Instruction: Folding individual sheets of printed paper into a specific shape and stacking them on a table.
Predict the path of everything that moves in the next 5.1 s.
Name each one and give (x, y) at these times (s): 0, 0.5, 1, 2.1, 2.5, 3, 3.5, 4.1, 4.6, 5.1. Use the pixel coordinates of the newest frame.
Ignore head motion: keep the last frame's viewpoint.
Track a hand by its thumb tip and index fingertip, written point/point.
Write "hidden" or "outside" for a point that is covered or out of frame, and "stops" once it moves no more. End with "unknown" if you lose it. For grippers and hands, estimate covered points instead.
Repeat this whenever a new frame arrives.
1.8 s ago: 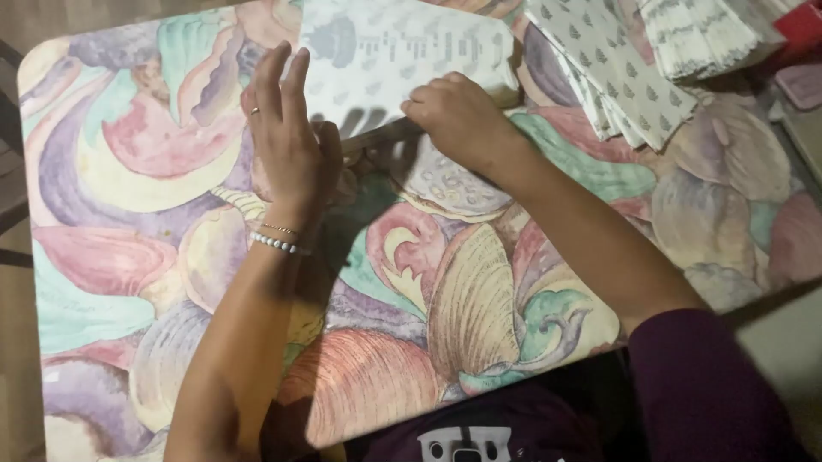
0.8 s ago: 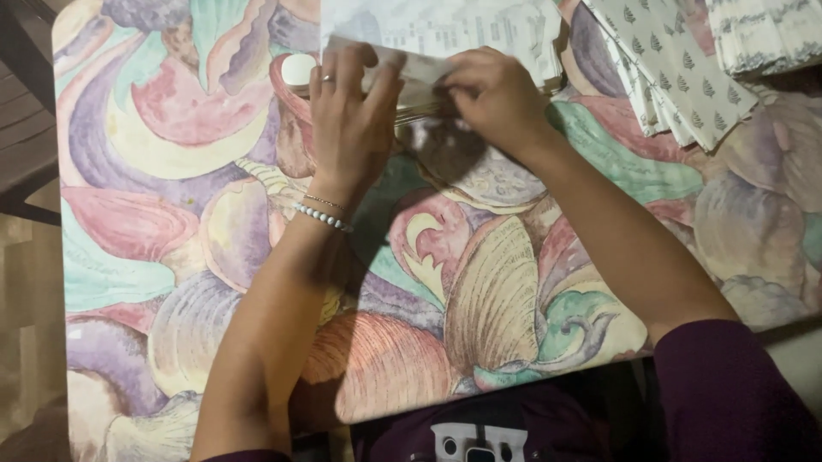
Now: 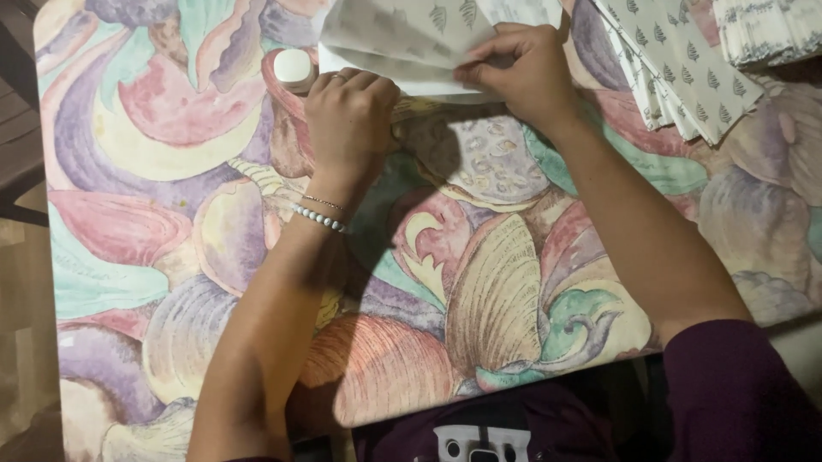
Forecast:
white leaf-print paper sheets: (414, 32) (417, 46) (431, 37) (463, 157) (443, 167) (438, 174) (437, 179) (434, 174) stops
left hand: (372, 94)/(382, 116) (403, 74)/(390, 82) (422, 109)/(415, 109) (355, 229)/(363, 219) (338, 215)/(329, 179) (319, 213)/(316, 189) (312, 215)/(319, 209) (295, 203)/(308, 218) (299, 213)/(310, 204) (305, 205)/(314, 193)
right hand: (451, 73)/(461, 61) (445, 80)/(459, 78) (469, 65)/(478, 11) (545, 191)/(568, 192) (525, 175)/(539, 116) (523, 186)/(574, 101) (554, 203)/(584, 102) (534, 179)/(589, 97) (550, 205)/(556, 168) (518, 194)/(529, 151)

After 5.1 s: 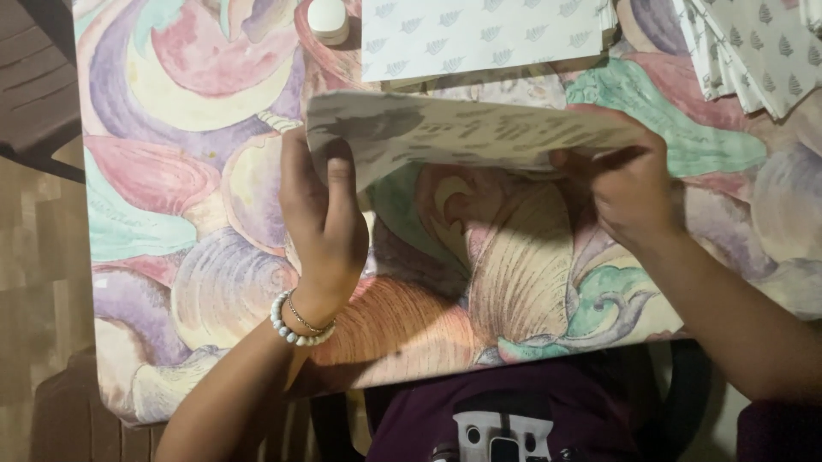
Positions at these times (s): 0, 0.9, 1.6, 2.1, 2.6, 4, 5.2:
white leaf-print paper sheets: (465, 132) (475, 128) (473, 126) (444, 120) (433, 124) (472, 246) (469, 250)
left hand: (333, 152)/(343, 140) (332, 143)/(350, 144) (338, 146)/(353, 147) (335, 148)/(348, 153) (338, 156)/(349, 154) (396, 166)/(396, 166) (389, 186)/(381, 185)
right hand: (553, 161)/(568, 116) (558, 143)/(620, 66) (558, 147)/(618, 67) (519, 109)/(546, 75) (503, 80)/(508, 70) (463, 162)/(462, 161) (493, 178)/(432, 165)

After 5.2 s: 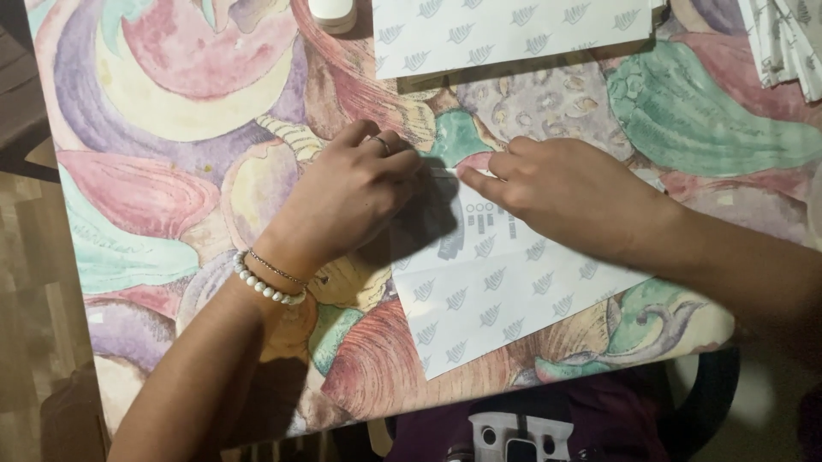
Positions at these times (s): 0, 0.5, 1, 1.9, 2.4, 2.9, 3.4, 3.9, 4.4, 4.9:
white leaf-print paper sheets: (507, 263) (507, 259) (515, 253) (519, 252) (517, 256) (522, 254) stops
left hand: (415, 194)/(406, 192) (355, 176)/(374, 161) (438, 199)/(443, 175) (444, 206)/(448, 194) (454, 215)/(467, 191) (460, 219)/(518, 165) (445, 208)/(524, 176) (470, 217)/(510, 173) (501, 206)/(540, 165) (496, 200)/(516, 187)
right hand: (532, 181)/(462, 167) (529, 173)/(458, 171) (579, 187)/(495, 156) (628, 191)/(523, 161) (610, 188)/(526, 171) (639, 191)/(599, 170) (651, 188)/(577, 171) (644, 193)/(577, 171) (652, 187)/(564, 168) (694, 208)/(646, 184)

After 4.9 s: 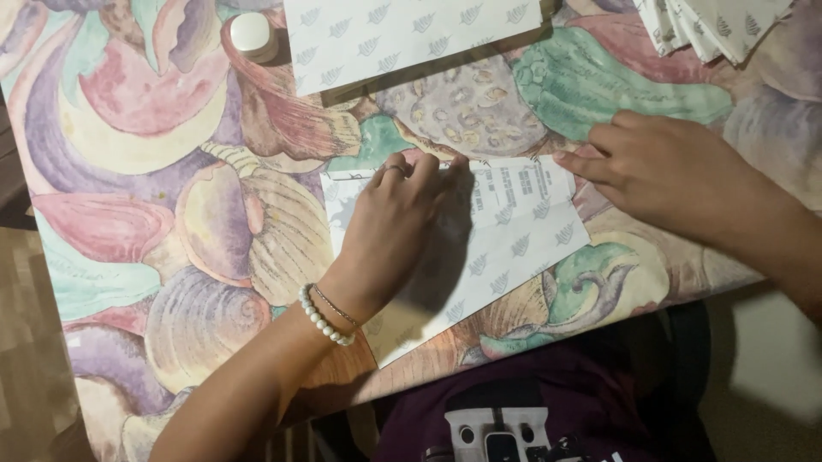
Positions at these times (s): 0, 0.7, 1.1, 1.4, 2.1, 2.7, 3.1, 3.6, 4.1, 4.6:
white leaf-print paper sheets: (460, 239) (457, 239) (457, 241) (460, 236) (453, 248) (498, 206) (490, 176) (532, 206) (482, 189) (508, 201)
left hand: (419, 192)/(436, 177) (407, 204)/(424, 172) (402, 200)/(430, 170) (413, 197)/(441, 168) (459, 157)/(478, 147) (437, 160)/(426, 165) (416, 247)/(405, 200) (371, 203)/(377, 176) (348, 212)/(351, 193) (381, 272)/(396, 261)
right hand: (613, 177)/(568, 161) (564, 161)/(530, 155) (588, 178)/(545, 155) (597, 166)/(580, 156) (607, 176)/(599, 132) (587, 109)/outside (562, 125)/outside (450, 180)/(384, 161) (455, 321)/(439, 285) (449, 326)/(447, 281)

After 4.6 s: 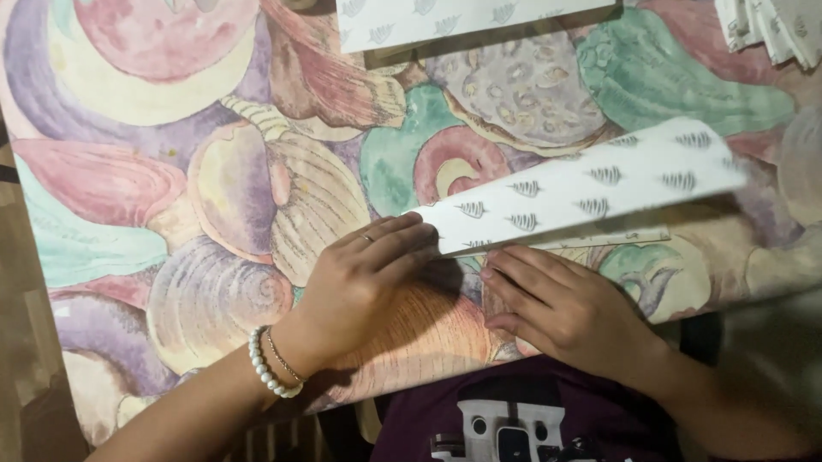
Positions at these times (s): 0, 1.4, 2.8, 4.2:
white leaf-print paper sheets: (565, 195) (545, 210) stops
left hand: (418, 260)/(436, 249) (388, 270)/(415, 263) (404, 282)/(462, 255) (413, 273)/(439, 257)
right hand: (485, 322)/(486, 274) (553, 257)/(543, 246) (600, 225)/(591, 209) (589, 266)/(562, 228)

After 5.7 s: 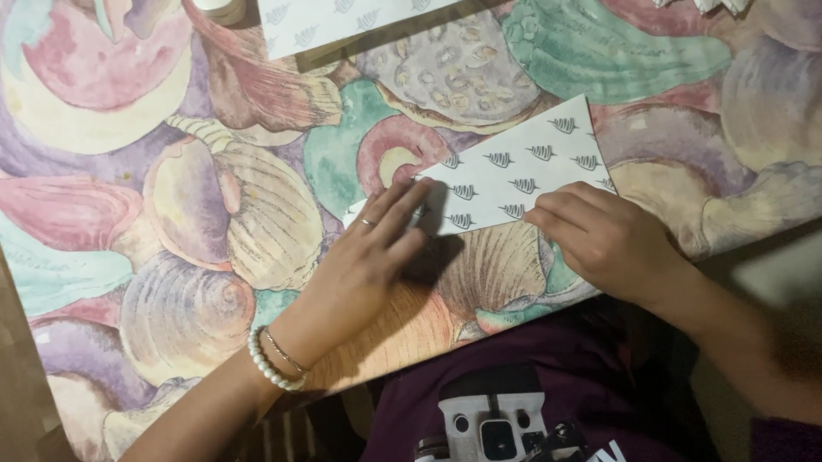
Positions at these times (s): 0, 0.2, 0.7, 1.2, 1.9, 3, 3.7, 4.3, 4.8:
white leaf-print paper sheets: (495, 180) (495, 179) (493, 175) (492, 178) (487, 182) (477, 186) (485, 183) stops
left hand: (370, 256)/(423, 245) (380, 250)/(405, 244) (396, 252)/(420, 240) (381, 263)/(459, 223) (389, 262)/(441, 239) (421, 273)/(418, 220) (450, 297)/(430, 242) (452, 275)/(438, 241) (454, 285)/(451, 201)
right hand: (568, 213)/(529, 214) (558, 212)/(528, 214) (469, 228)/(449, 160) (598, 130)/(601, 102) (593, 222)/(564, 213) (443, 193)/(436, 175) (544, 227)/(504, 226) (503, 245)/(470, 177) (587, 133)/(584, 116)

